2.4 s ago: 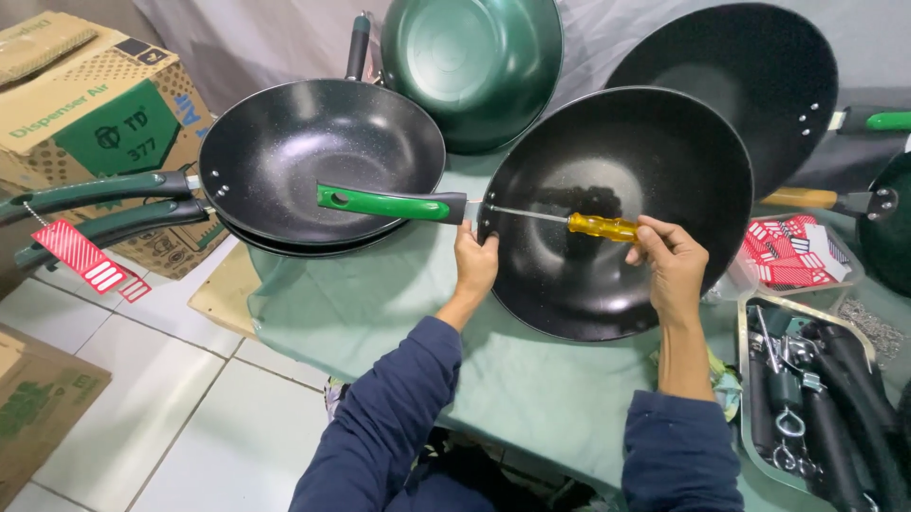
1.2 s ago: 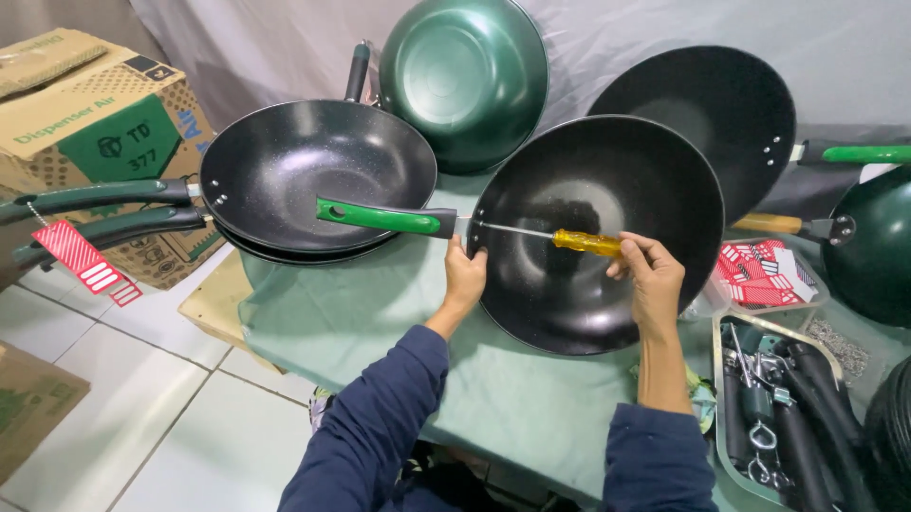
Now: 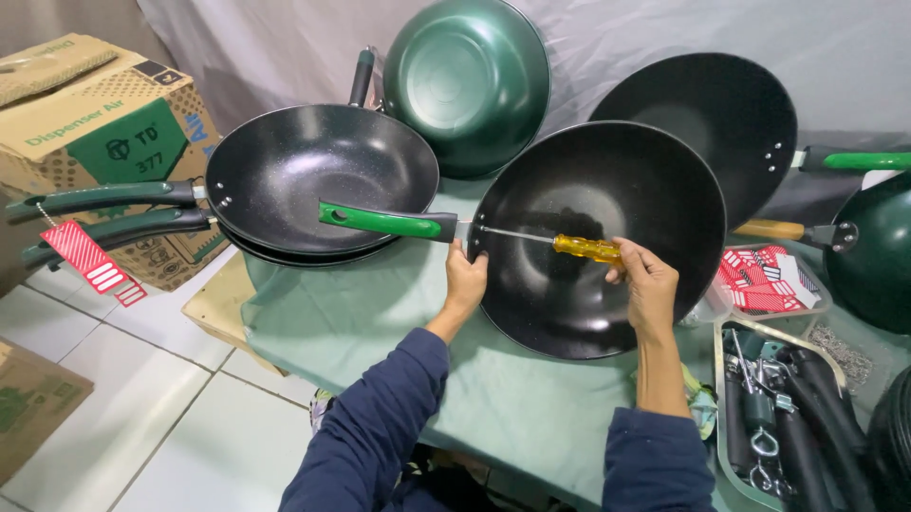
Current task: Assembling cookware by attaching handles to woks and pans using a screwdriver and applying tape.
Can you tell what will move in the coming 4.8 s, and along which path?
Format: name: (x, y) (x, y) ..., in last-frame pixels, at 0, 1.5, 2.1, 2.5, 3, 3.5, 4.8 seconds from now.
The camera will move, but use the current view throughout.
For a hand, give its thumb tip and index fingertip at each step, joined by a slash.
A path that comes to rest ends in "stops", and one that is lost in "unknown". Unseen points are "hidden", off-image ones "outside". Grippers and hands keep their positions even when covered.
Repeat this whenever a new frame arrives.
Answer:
right hand: (624, 246)/(618, 238) (625, 251)/(625, 240) (624, 249)/(621, 239) (622, 253)/(628, 233) (627, 254)/(632, 228) (632, 245)/(627, 238) (614, 263)/(618, 237)

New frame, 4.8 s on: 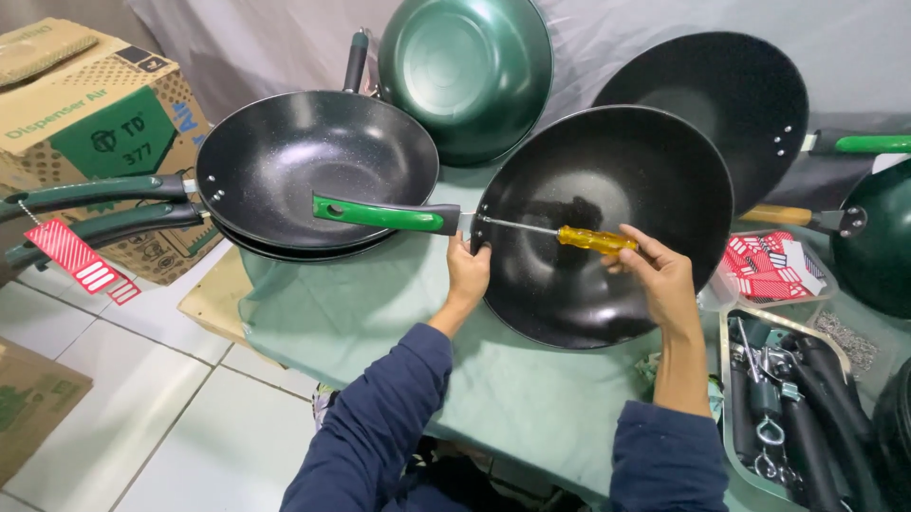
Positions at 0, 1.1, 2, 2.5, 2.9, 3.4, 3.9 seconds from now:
right hand: (621, 254)/(625, 226) (634, 242)/(639, 217) (634, 240)/(631, 227) (631, 239)/(627, 229) (624, 248)/(629, 225) (628, 241)/(630, 224) (632, 245)/(638, 221)

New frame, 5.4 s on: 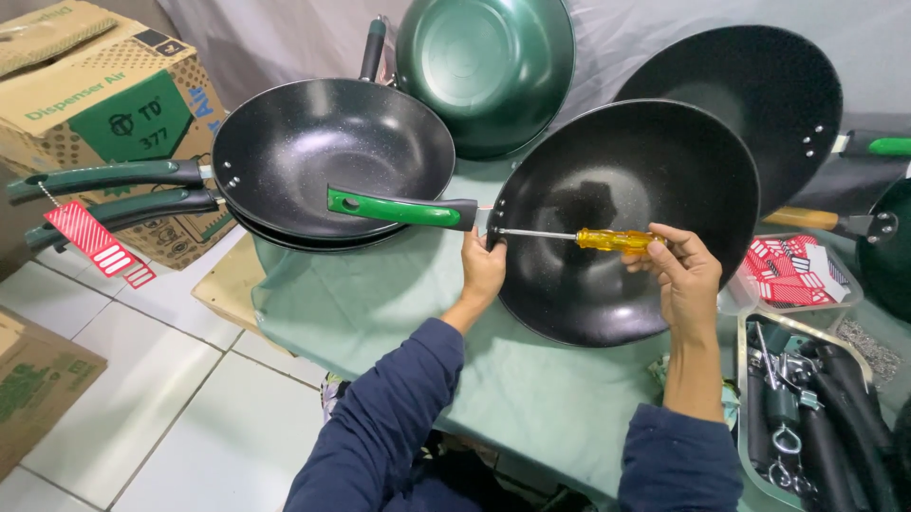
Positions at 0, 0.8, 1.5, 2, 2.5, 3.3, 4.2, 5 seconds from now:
right hand: (653, 243)/(653, 223) (625, 276)/(631, 257) (631, 281)/(630, 242) (634, 273)/(631, 244) (637, 269)/(637, 244) (631, 273)/(633, 245) (641, 259)/(648, 233) (631, 268)/(633, 245)

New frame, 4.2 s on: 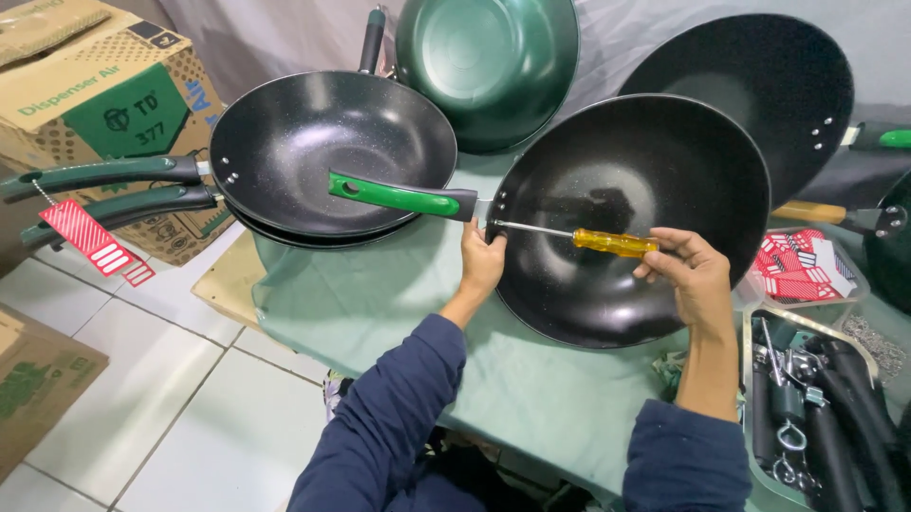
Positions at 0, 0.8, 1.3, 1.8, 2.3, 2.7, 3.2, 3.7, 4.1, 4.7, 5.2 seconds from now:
right hand: (647, 255)/(654, 228) (637, 263)/(639, 240) (640, 253)/(634, 244) (643, 250)/(640, 234) stops

